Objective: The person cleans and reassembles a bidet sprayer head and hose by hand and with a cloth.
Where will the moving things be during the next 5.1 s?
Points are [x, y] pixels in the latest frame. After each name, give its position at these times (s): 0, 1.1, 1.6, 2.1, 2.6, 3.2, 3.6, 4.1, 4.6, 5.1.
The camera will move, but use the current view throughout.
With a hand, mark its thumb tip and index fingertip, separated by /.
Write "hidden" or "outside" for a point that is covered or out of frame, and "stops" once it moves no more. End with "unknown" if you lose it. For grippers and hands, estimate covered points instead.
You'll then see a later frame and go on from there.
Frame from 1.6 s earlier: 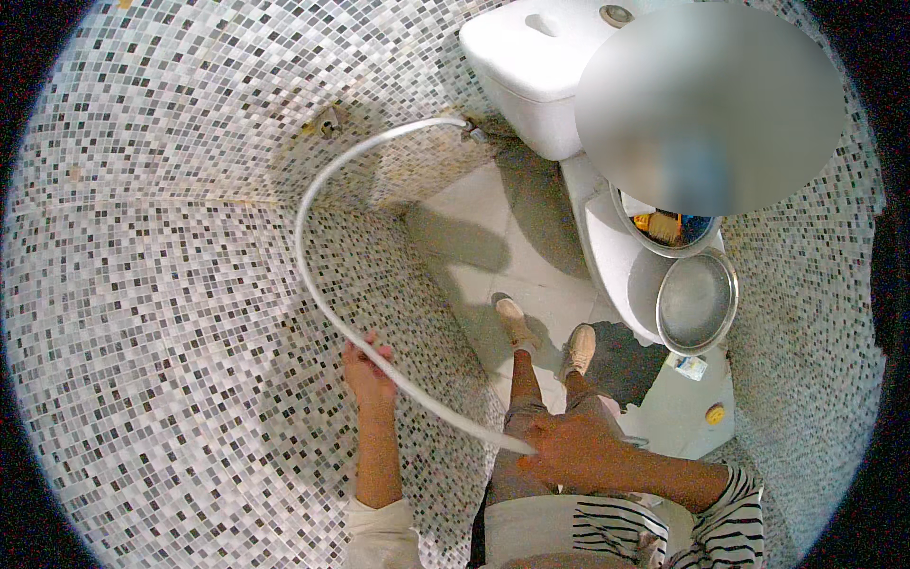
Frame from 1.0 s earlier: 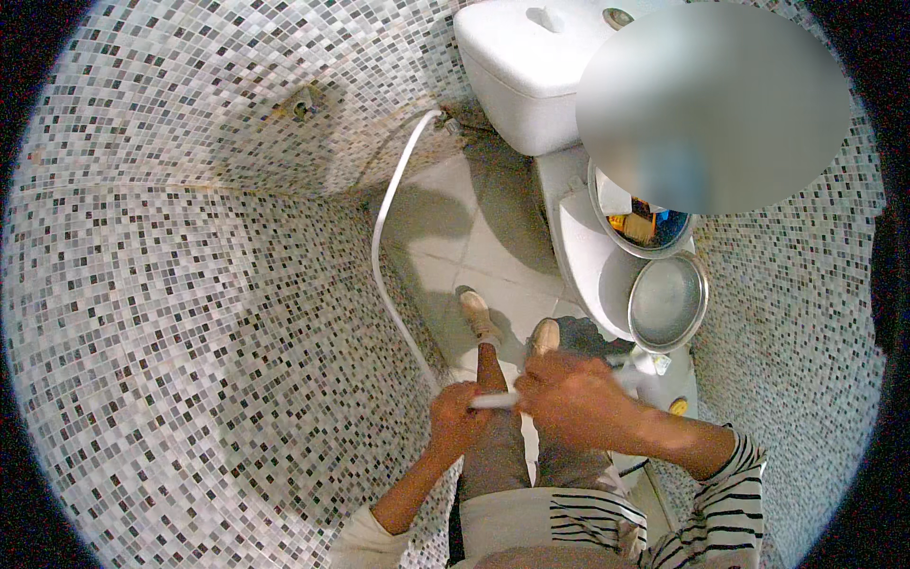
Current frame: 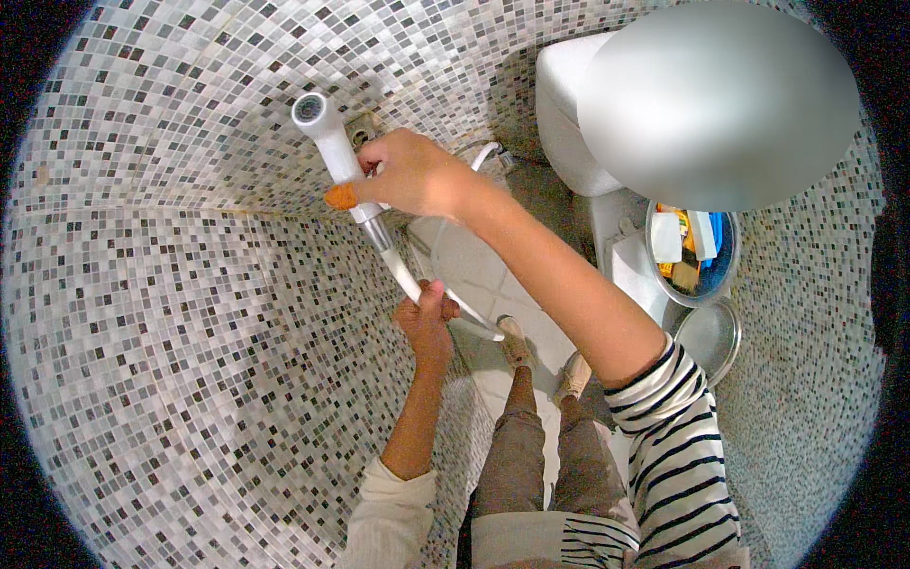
white bidet sprayer head: [336, 154] [315, 116] [346, 121] [339, 118] stops
white bidet hose: [483, 330] [452, 245] [460, 243] [508, 226] stops
small white sponge piece: hidden [358, 119] [392, 139] [550, 376] [617, 377] hidden hidden hidden hidden hidden
left hand: [434, 279]/[436, 293] [396, 170]/[393, 162] [410, 178]/[406, 168] [469, 305]/[463, 299] [564, 360]/[563, 356] [433, 259]/[439, 255] [437, 256]/[443, 253] [446, 268]/[452, 265] [449, 274]/[453, 271] [433, 258]/[439, 252]
right hand: [339, 204]/[369, 188] [331, 137]/[334, 100] [370, 147]/[383, 124] [539, 377]/[542, 369] [618, 384]/[620, 371] [694, 365]/[697, 348] [701, 358]/[710, 343] [714, 353]/[717, 353] [714, 350]/[712, 345] [714, 353]/[718, 345]

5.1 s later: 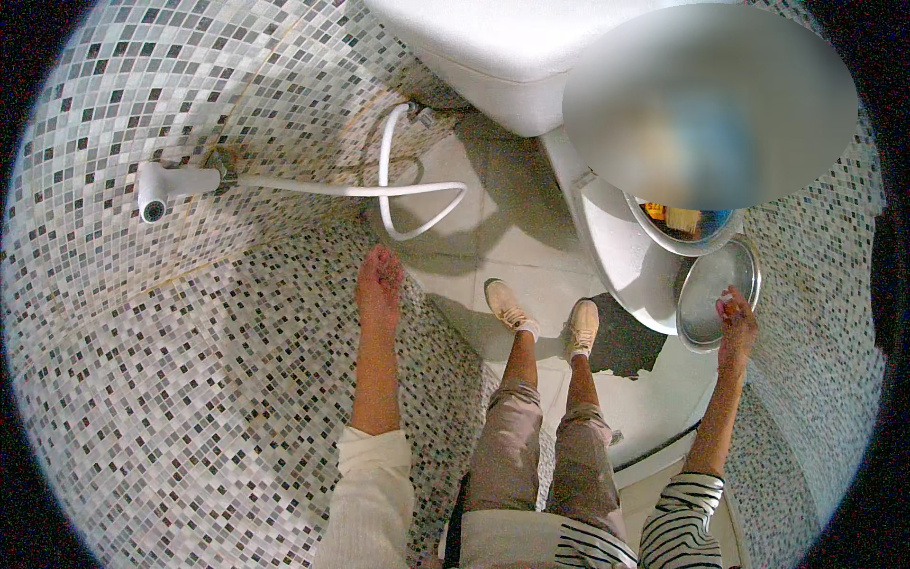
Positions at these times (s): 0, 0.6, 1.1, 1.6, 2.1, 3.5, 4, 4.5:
white bidet hose: [455, 189] [451, 189] [449, 187] [400, 217] [405, 228] [467, 355] [469, 369] [468, 373]
small white sponge piece: hidden [369, 191] [351, 191] [398, 201] [411, 213] [481, 342] [465, 330] hidden
left hand: [372, 257]/[381, 247] [314, 183]/[326, 181] [319, 186]/[336, 187] [315, 194]/[336, 193] [312, 199]/[333, 198] [398, 308]/[418, 341] [387, 324]/[406, 357] [377, 345]/[394, 376]
right hand: [730, 301]/[733, 288] [372, 204]/[370, 188] [364, 192]/[357, 181] [400, 207]/[396, 195] [405, 217]/[406, 208] [489, 350]/[483, 338] [473, 343]/[464, 335] [467, 274]/[459, 272]

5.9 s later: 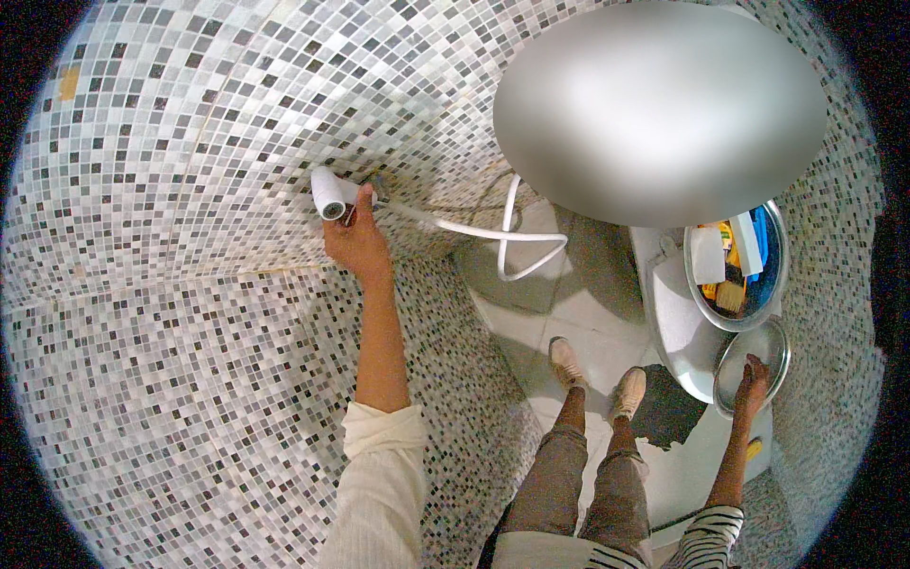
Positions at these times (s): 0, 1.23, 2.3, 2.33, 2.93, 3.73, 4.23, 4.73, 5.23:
white bidet sprayer head: [336, 191] [336, 191] [336, 191] [336, 191] [336, 191] [336, 191] [336, 191] [322, 204] [328, 196]
small white sponge piece: hidden hidden [749, 368] [745, 365] hidden hidden hidden [315, 177] [332, 181]
left hand: [367, 187]/[347, 195] [357, 197]/[345, 203] [344, 195]/[327, 202] [342, 195]/[324, 202] [346, 192]/[329, 202] [308, 231]/[317, 214] [323, 215]/[314, 201] [326, 226]/[322, 213] [319, 222]/[317, 214]
right hand: [748, 370]/[750, 358] [735, 368]/[741, 357] [738, 365]/[750, 352] [737, 365]/[749, 352] [746, 364]/[746, 362] [759, 357]/[762, 352] [605, 296]/[604, 271] [340, 199]/[317, 189] [368, 201]/[342, 176]

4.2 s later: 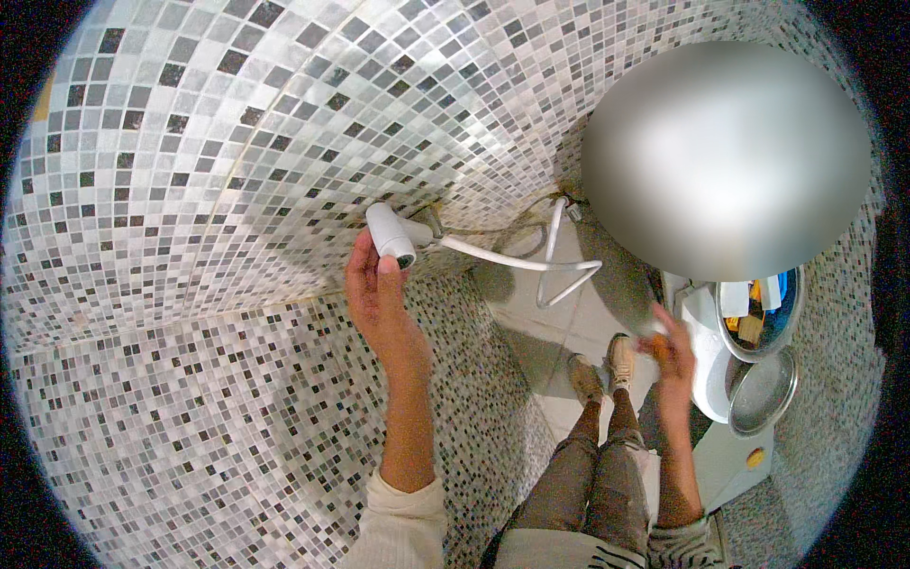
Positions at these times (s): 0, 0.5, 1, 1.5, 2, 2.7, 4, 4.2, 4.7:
small white sponge piece: hidden [380, 213] [390, 213] [419, 214] [453, 286] [468, 232] [444, 231] stops
left hand: [388, 257]/[369, 235] [390, 269]/[377, 247] [387, 269]/[372, 248] [388, 264]/[373, 243] [380, 272]/[367, 248] [383, 266]/[369, 244] [425, 248]/[408, 243] [431, 250]/[399, 242] [427, 246]/[414, 243]
right hand: [658, 340]/[657, 314] [410, 242]/[385, 231] [431, 236]/[404, 209] [449, 225]/[425, 209] [467, 283]/[453, 272] [496, 233]/[480, 212] [455, 232]/[447, 226] stops

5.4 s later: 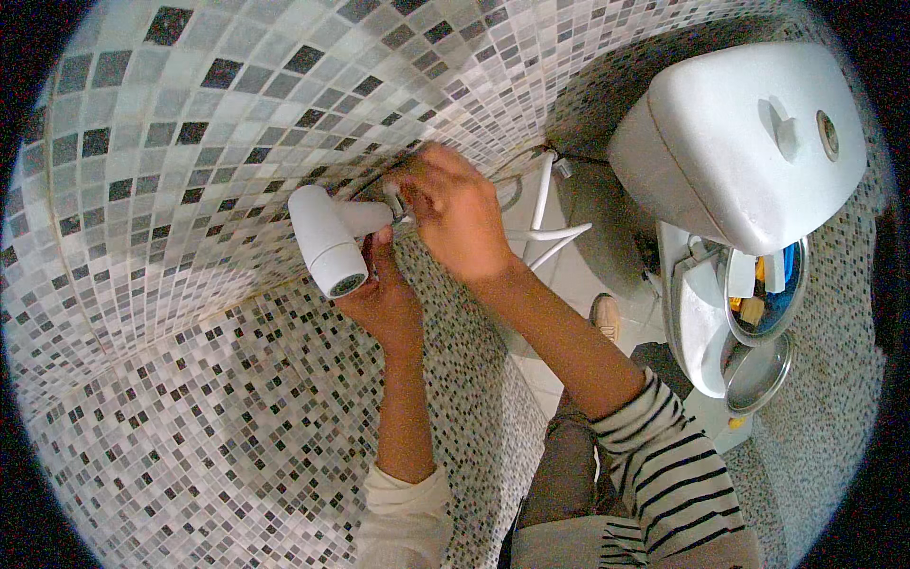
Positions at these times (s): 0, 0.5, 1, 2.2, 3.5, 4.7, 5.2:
small white sponge piece: [391, 189] [401, 205] hidden [392, 182] [402, 179] [401, 196] [384, 190]
left hand: [380, 233]/[364, 227] [379, 233]/[356, 226] [384, 233]/[368, 229] [380, 233]/[361, 222] [385, 231]/[358, 217] [386, 234]/[345, 221] [386, 231]/[353, 216]
right hand: [415, 192]/[397, 174] [419, 224]/[403, 211] [411, 206]/[382, 179] [462, 211]/[396, 202] [455, 216]/[391, 188] [424, 230]/[400, 210] [414, 188]/[394, 176]

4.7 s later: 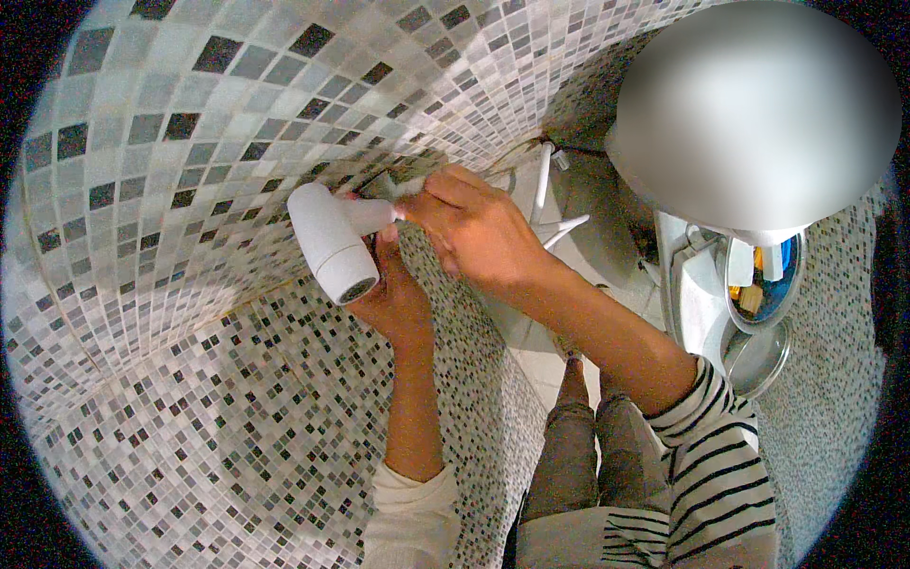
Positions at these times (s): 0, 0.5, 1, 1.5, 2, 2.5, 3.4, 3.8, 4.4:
small white sponge piece: [407, 189] [389, 183] [403, 187] [407, 197] [509, 281] [732, 392] hidden hidden [758, 354]
left hand: [390, 229]/[346, 217] [391, 227]/[355, 212] [386, 224]/[354, 204] [385, 227]/[353, 209] [380, 229]/[359, 216] [527, 337]/[507, 314] [695, 412]/[693, 400] [701, 419]/[694, 406] [738, 390]/[743, 378]
right hand: [432, 225]/[407, 204] [420, 181]/[399, 169] [418, 191]/[406, 184] [419, 200]/[410, 191] [517, 289]/[513, 283] [746, 387]/[746, 374] [744, 361]/[751, 347] [752, 355]/[752, 352] [752, 349]/[753, 341]

